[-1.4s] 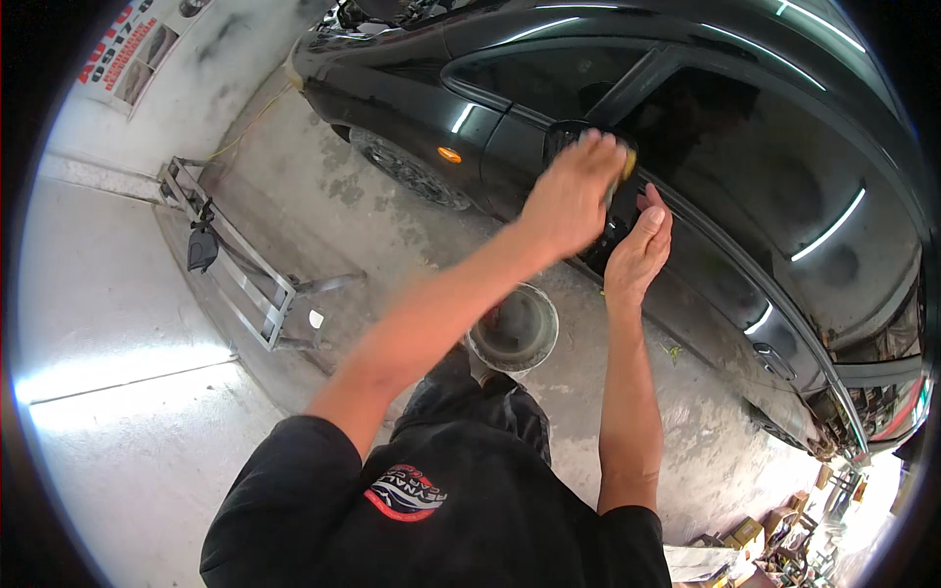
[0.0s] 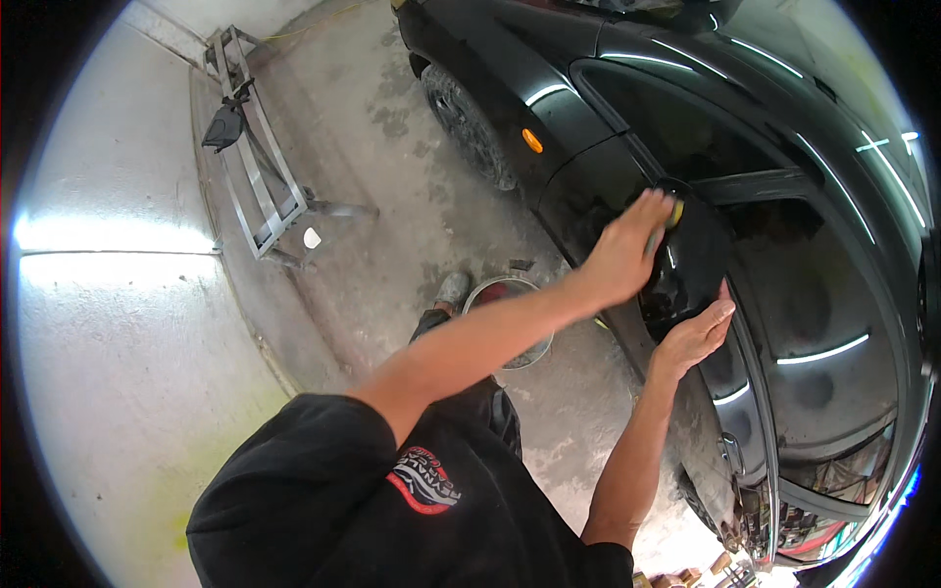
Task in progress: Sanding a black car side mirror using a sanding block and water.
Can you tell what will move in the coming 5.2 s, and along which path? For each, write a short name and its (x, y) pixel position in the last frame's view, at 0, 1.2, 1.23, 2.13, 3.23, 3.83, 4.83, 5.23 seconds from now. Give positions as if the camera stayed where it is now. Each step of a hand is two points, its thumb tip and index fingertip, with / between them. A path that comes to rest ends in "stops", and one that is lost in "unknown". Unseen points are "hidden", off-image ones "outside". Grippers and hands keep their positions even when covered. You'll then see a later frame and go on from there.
yellow sanding block wrapped in grey sandpaper: (668, 219) (671, 294) (681, 276) (700, 238) (720, 231) (710, 228) (693, 248) (687, 257)
left hand: (662, 236)/(672, 204) (659, 301)/(681, 278) (669, 282)/(691, 257) (661, 232)/(713, 222) (689, 220)/(731, 219) (686, 219)/(729, 222) (678, 235)/(709, 246) (676, 254)/(701, 266)
right hand: (736, 302)/(727, 279) (736, 303)/(726, 280) (736, 302)/(725, 279) (735, 325)/(724, 315) (737, 329)/(721, 316) (742, 324)/(727, 312) (740, 332)/(724, 319) (740, 334)/(725, 319)

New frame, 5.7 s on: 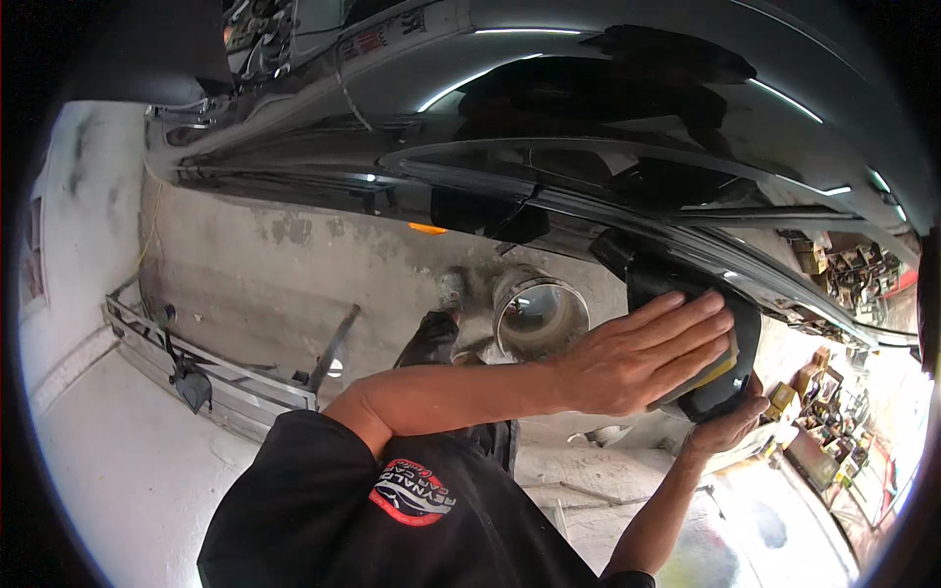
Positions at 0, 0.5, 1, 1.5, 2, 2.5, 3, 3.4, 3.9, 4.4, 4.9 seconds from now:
yellow sanding block wrapped in grey sandpaper: (706, 369) (653, 371) (654, 343) (643, 350) (630, 377) (642, 316) (642, 371) (652, 337) (630, 351) (624, 376) (607, 311)
left hand: (675, 370)/(715, 345) (637, 377)/(659, 340) (643, 360)/(648, 312) (653, 370)/(621, 330) (631, 393)/(623, 348) (653, 356)/(622, 303) (640, 373)/(623, 333) (642, 354)/(632, 314) (633, 375)/(620, 317) (630, 394)/(615, 348) (609, 356)/(610, 303)
right hand: (771, 406)/(749, 363) (760, 408)/(766, 386) (706, 382)/(768, 395) (754, 395)/(760, 346) (757, 393)/(769, 348) (749, 388)/(780, 363) (751, 391)/(770, 355) (754, 396)/(763, 354) (762, 395)/(776, 353) (750, 393)/(762, 353) (756, 397)/(774, 356)

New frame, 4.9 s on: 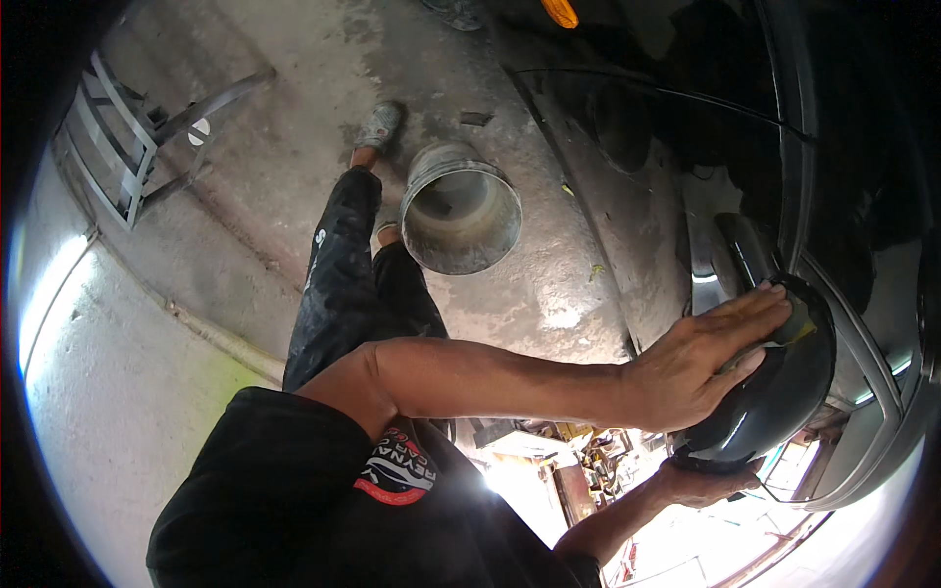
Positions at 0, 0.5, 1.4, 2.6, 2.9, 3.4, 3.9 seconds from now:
yellow sanding block wrapped in grey sandpaper: (781, 331) (784, 331) (745, 406) (800, 367) (780, 365) (719, 407) (724, 406)
left hand: (747, 387)/(773, 319) (768, 362)/(785, 307) (731, 421)/(776, 357) (767, 394)/(811, 315) (740, 402)/(783, 327) (695, 425)/(731, 366) (699, 440)/(740, 365)
right hand: (753, 487)/(763, 454) (750, 467)/(760, 457) (724, 471)/(758, 460) (715, 465)/(750, 470) (710, 443)/(757, 485) (723, 453)/(759, 482) (742, 487)/(752, 464)

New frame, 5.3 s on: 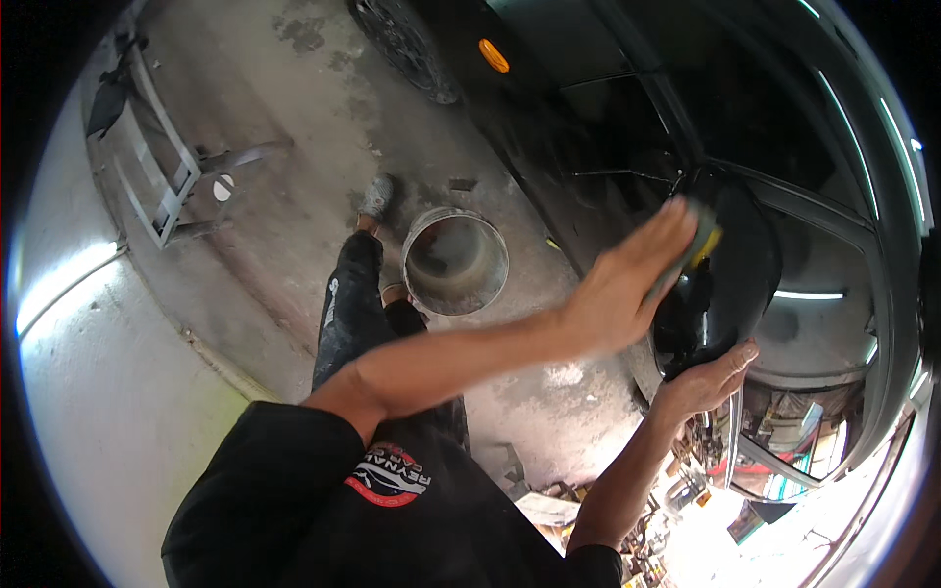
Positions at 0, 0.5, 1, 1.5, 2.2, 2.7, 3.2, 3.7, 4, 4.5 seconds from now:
yellow sanding block wrapped in grey sandpaper: (694, 247) (685, 318) (712, 304) (728, 304) (720, 386) (789, 339) (762, 366) (747, 335) (734, 301) (747, 100)
left hand: (678, 269)/(697, 214) (663, 315)/(704, 273) (690, 302)/(728, 275) (670, 316)/(747, 291) (685, 382)/(749, 370) (757, 341)/(799, 335) (750, 350)/(790, 342) (712, 326)/(779, 328) (687, 279)/(763, 287) (739, 94)/(751, 103)
right hand: (759, 350)/(744, 332) (763, 353)/(743, 319) (767, 358)/(741, 322) (771, 363)/(749, 325) (778, 392)/(771, 333) (773, 392)/(771, 341) (772, 389)/(770, 343) (776, 386)/(776, 338) (766, 351)/(770, 337) (780, 358)/(744, 352)

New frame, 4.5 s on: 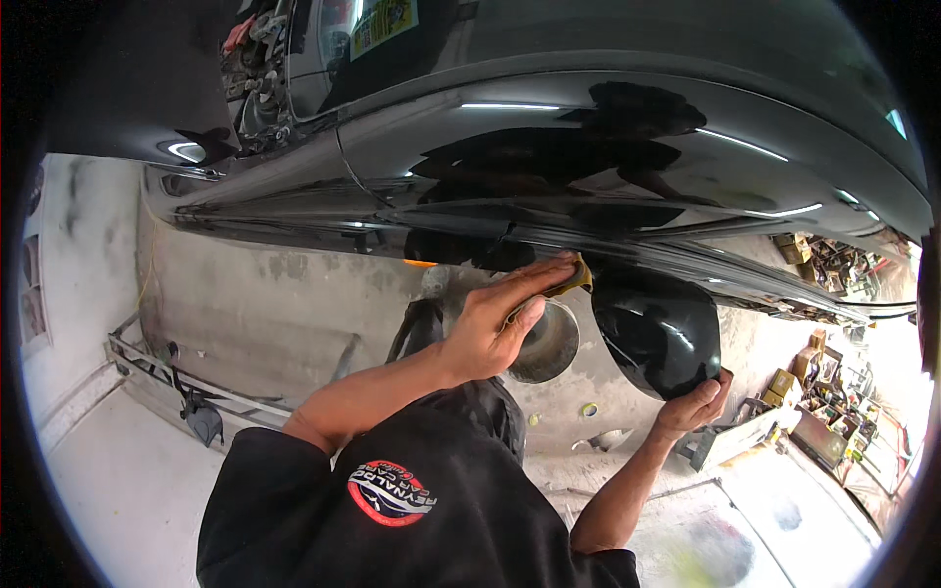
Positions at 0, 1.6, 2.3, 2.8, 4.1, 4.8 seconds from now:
yellow sanding block wrapped in grey sandpaper: (562, 284) (653, 329) (660, 318) (661, 285) (639, 266) (639, 260)
left hand: (549, 303)/(569, 270) (635, 333)/(673, 313) (629, 328)/(682, 298) (628, 309)/(663, 273) (624, 280)/(636, 271) (631, 274)/(649, 254)
right hand: (727, 383)/(715, 367) (733, 343)/(755, 326) stops

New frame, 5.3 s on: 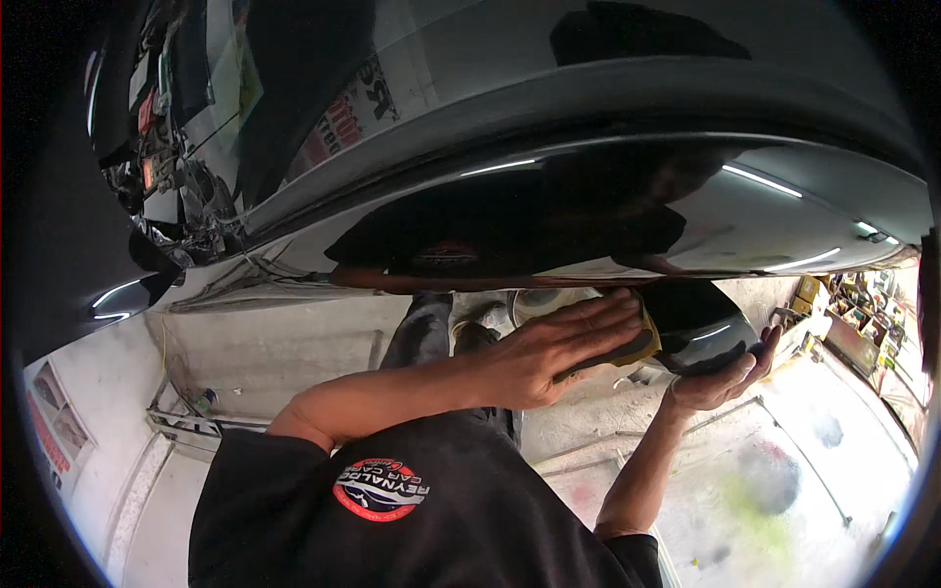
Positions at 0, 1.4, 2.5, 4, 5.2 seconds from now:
yellow sanding block wrapped in grey sandpaper: (628, 343) (633, 335) (627, 352) (695, 384) (597, 339)
left hand: (614, 368)/(666, 320) (617, 346)/(642, 309) (605, 383)/(624, 342) (665, 385)/(695, 360) (600, 366)/(611, 327)

